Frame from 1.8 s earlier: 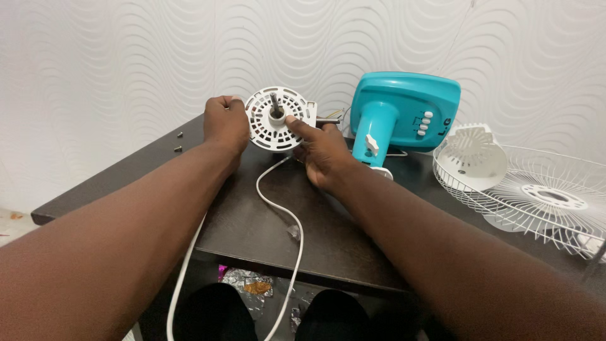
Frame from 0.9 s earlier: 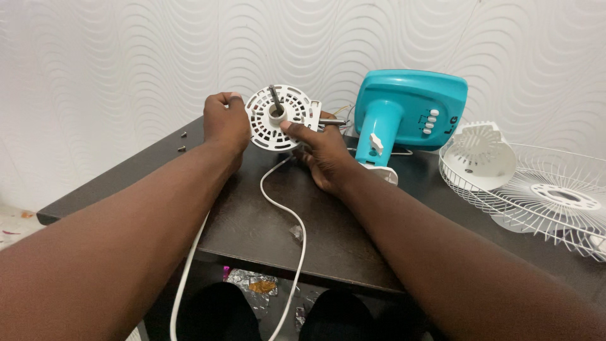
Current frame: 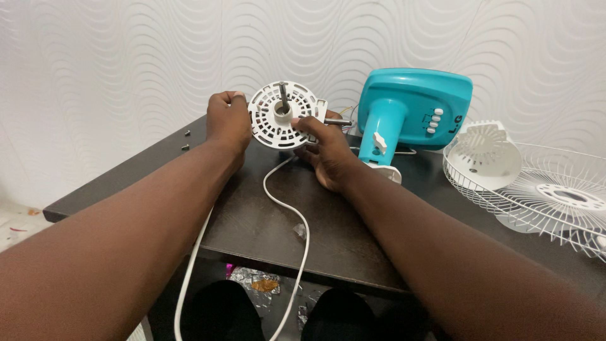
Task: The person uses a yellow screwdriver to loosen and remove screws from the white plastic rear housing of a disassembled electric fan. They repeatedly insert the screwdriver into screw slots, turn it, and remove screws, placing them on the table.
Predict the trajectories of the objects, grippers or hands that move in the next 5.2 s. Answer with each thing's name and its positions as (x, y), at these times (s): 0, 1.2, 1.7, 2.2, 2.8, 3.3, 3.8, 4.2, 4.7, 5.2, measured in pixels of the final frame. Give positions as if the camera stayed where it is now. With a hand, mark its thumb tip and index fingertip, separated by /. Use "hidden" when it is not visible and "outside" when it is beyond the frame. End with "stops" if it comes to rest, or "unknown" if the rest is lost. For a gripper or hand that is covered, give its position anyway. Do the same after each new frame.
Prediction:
fan motor with white slotted housing: (285, 116) (286, 116) (285, 117) (283, 120) (279, 121) (279, 122) (277, 126) (283, 123) (287, 122) (289, 119)
small metal screw: (229, 104) (229, 102) (226, 100) (225, 98) (221, 98) hidden hidden hidden (280, 94) (281, 94)
left hand: (239, 93)/(238, 98) (237, 93)/(236, 98) (235, 88)/(233, 94) (232, 88)/(229, 95) (229, 87)/(224, 93) (230, 81)/(226, 85) (228, 81)/(224, 84) (258, 83)/(250, 80) (273, 102)/(275, 91) (277, 95)/(272, 90)
right hand: (294, 124)/(296, 114) (331, 106)/(304, 110) (330, 102)/(301, 108) (316, 108)/(300, 111) (313, 115)/(296, 118) (312, 112)/(299, 116) (311, 114)/(298, 119) (316, 114)/(302, 116) stops

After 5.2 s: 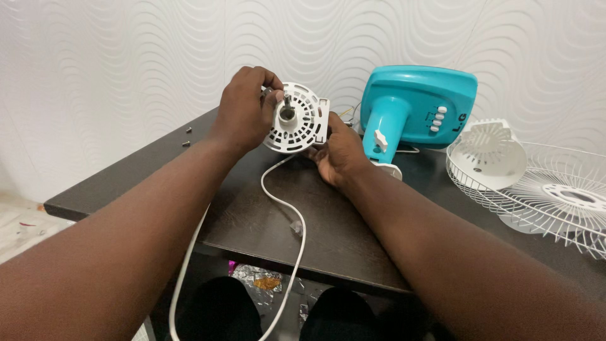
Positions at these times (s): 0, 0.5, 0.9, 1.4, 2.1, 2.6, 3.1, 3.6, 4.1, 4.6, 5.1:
left hand: (280, 94)/(274, 88) (276, 93)/(273, 86) (280, 91)/(276, 85) (280, 93)/(276, 87) (286, 105)/(280, 99) (285, 108)/(276, 103) (282, 105)/(280, 102) (289, 100)/(277, 97) (279, 100)/(281, 94) (281, 106)/(278, 94) (284, 104)/(278, 99)

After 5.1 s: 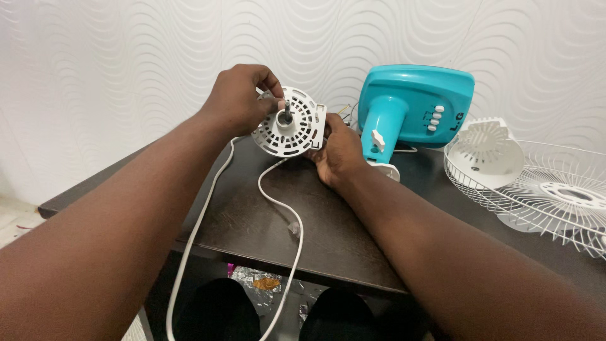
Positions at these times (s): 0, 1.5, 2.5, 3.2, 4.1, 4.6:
left hand: (283, 105)/(276, 100) (285, 105)/(281, 99) (281, 94)/(275, 79) (276, 106)/(292, 98) (304, 137)/(289, 96) (304, 132)/(287, 97)

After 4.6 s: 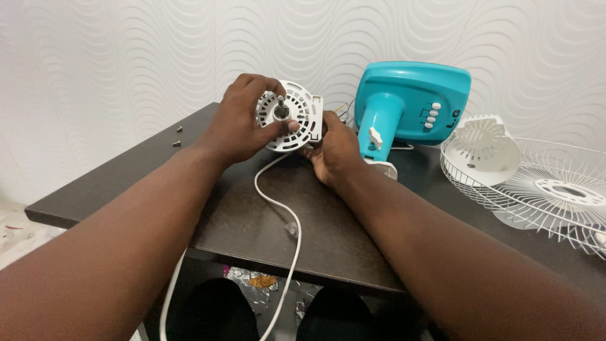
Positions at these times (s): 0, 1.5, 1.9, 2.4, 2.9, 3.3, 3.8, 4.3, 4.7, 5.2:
yellow screwdriver: hidden hidden hidden (315, 157) (316, 160) (324, 125) (318, 94) (306, 85) (309, 81) (292, 85)
left hand: (298, 130)/(281, 94) (299, 129)/(252, 97) (298, 129)/(291, 123) (296, 128)/(290, 122) (291, 128)/(284, 120) stops
right hand: (323, 112)/(306, 110) (326, 113)/(313, 112) (323, 114)/(306, 112) (337, 106)/(310, 124) (325, 168)/(318, 151) (318, 109)/(322, 120) (321, 70)/(332, 77) (302, 75)/(311, 74) (286, 71)/(321, 91) (292, 52)/(317, 81)

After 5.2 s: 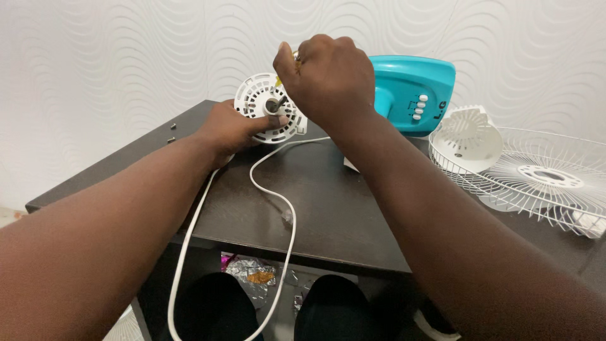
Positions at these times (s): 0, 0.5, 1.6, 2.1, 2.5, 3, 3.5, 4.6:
fan motor with white slotted housing: (270, 108) (267, 108) (263, 101) (268, 102) (259, 99) (265, 93) (262, 98) (260, 101)
yellow screwdriver: (281, 78) (282, 71) (315, 161) (309, 126) (307, 124) (312, 121) (311, 121) (330, 122)
left hand: (283, 123)/(275, 117) (281, 123)/(272, 116) (278, 113)/(273, 103) (238, 75)/(271, 99) (237, 82)/(262, 91) (235, 76)/(264, 96) (237, 64)/(277, 85) (237, 76)/(272, 89)
right hand: (281, 46)/(307, 74) (270, 80)/(279, 68) (298, 106)/(300, 118) (289, 118)/(290, 117) (286, 115)/(286, 115) (292, 110)/(291, 112) (288, 115)/(289, 116) (337, 87)/(323, 105)

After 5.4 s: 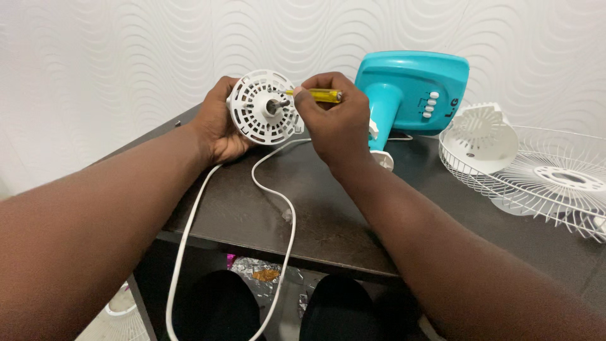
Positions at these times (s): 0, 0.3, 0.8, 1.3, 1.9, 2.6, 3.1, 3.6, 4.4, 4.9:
yellow screwdriver: (315, 95) (313, 95) (306, 89) (291, 86) (295, 78) (296, 78) (289, 82) (289, 84) (300, 76) (300, 77)
right hand: (297, 90)/(304, 90) (294, 91)/(300, 90) (281, 79)/(309, 92) (298, 70)/(330, 85) (286, 72)/(311, 70) (293, 81)/(312, 63) (286, 65)/(314, 71) (294, 71)/(326, 93) (283, 71)/(312, 74) (280, 69)/(308, 63)

